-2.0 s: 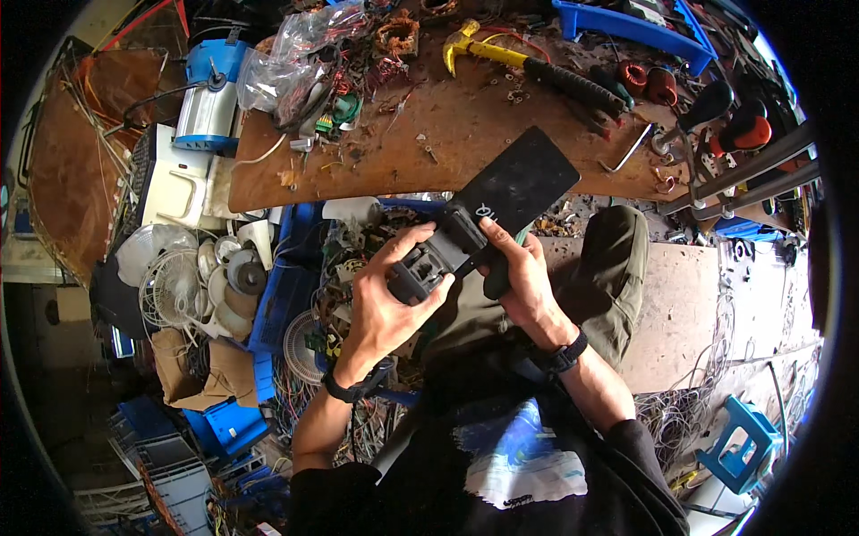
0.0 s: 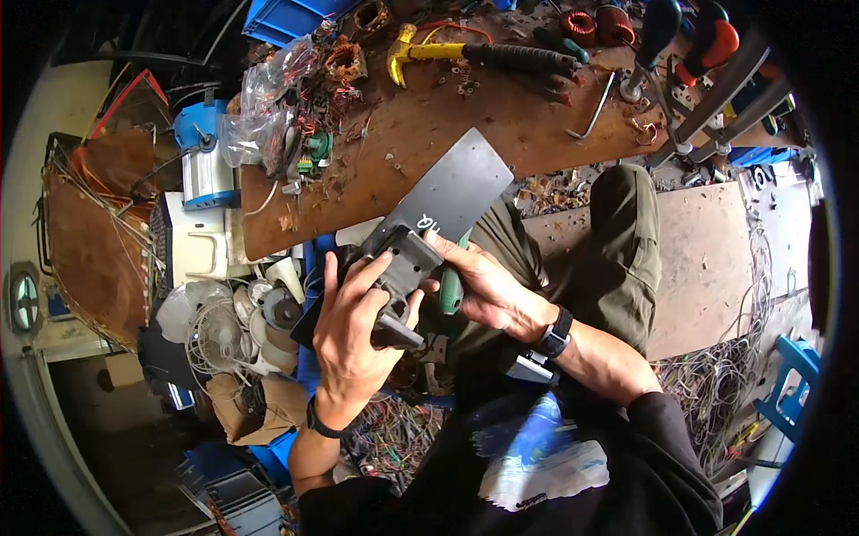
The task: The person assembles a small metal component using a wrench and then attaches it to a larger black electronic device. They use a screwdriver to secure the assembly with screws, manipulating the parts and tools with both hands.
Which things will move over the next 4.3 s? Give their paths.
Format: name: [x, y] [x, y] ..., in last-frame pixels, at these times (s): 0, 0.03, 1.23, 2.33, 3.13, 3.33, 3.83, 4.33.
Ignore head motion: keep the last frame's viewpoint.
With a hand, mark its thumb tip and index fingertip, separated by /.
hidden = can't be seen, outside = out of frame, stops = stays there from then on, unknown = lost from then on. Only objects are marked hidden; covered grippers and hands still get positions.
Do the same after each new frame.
black metal plate with hinged bracket: [403, 248] [401, 249] [372, 278] [371, 285] [413, 265] [438, 248] [415, 233] [413, 248]
green-handled screwdriver: [454, 275] [452, 277] [421, 324] [419, 334] [537, 252] [553, 249] [493, 267] [473, 289]
left hand: [414, 297]/[384, 292] [411, 299]/[380, 293] [375, 337]/[356, 308] [372, 352]/[361, 327] [373, 335]/[362, 314] [407, 288]/[357, 299] [346, 242]/[329, 213] [366, 247]/[427, 207]
right hand: [433, 234]/[419, 241] [431, 235]/[417, 242] [396, 278]/[382, 296] [393, 289]/[384, 319] [524, 287]/[492, 262] [550, 269]/[508, 270] [475, 319]/[464, 280] [464, 321]/[450, 288]

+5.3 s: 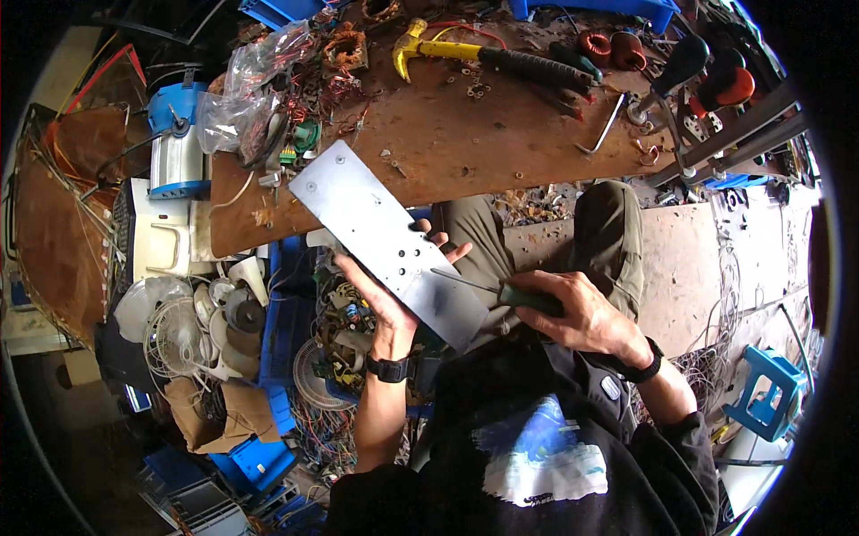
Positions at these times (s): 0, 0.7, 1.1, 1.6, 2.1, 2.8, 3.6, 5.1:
black metal plate with hinged bracket: [393, 251] [406, 249] [437, 249] [479, 251] [485, 254] [475, 257] [477, 260] [489, 264]
green-handled screwdriver: [503, 292] [504, 295] [530, 302] [552, 310] [551, 313] [548, 309] [547, 312] [547, 323]
left hand: [332, 255]/[404, 214] [363, 273]/[426, 221] [410, 282]/[460, 230] [467, 275]/[496, 245] [473, 269]/[497, 251] [449, 269]/[495, 258] [441, 266]/[498, 255] [471, 276]/[506, 268]
right hand: [524, 314]/[514, 281] [525, 314]/[518, 284] [552, 309]/[541, 305] [575, 314]/[561, 310] [572, 315]/[561, 317] [568, 309]/[554, 314] [569, 308]/[555, 316] [554, 308]/[564, 350]

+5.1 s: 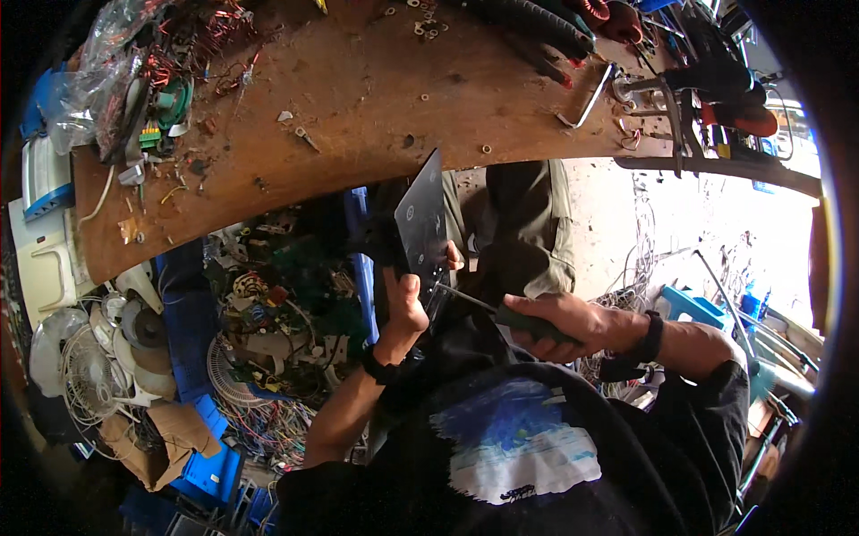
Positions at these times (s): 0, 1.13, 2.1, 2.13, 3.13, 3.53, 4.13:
black metal plate with hinged bracket: [425, 249] [429, 247] [445, 257] [446, 257] [418, 236] [365, 294] [357, 299]
green-handled screwdriver: [503, 314] [512, 314] [502, 315] [502, 314] [513, 306] [568, 303] [544, 280]
left hand: [409, 271]/[442, 248] [405, 270]/[451, 250] [437, 294]/[455, 255] [441, 297]/[453, 253] [385, 252]/[439, 233] [268, 314]/[398, 249] [250, 329]/[377, 229]
right hand: [510, 297]/[527, 342] [514, 296]/[521, 339] [502, 304]/[550, 353] [502, 305]/[551, 356] [518, 326]/[535, 312] [580, 331]/[585, 293] [520, 335]/[543, 271]

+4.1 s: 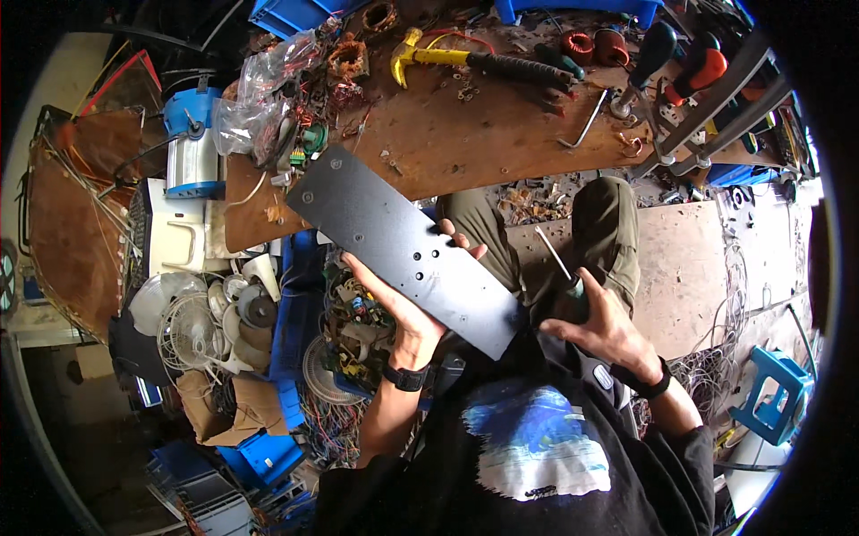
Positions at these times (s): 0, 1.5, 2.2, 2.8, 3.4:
black metal plate with hinged bracket: [405, 253] [463, 233] [486, 272] [536, 287] [558, 320]
green-handled screwdriver: [573, 284] [538, 288] [533, 269] [565, 298] [592, 324]
left hand: [339, 257]/[421, 212] [398, 255]/[434, 222] [436, 265]/[426, 267] [497, 294]/[475, 277] [509, 277]/[502, 277]
right hand: [546, 329]/[577, 279] [537, 341]/[522, 310] [572, 318]/[536, 322] [618, 325]/[593, 333] [598, 350]/[576, 362]

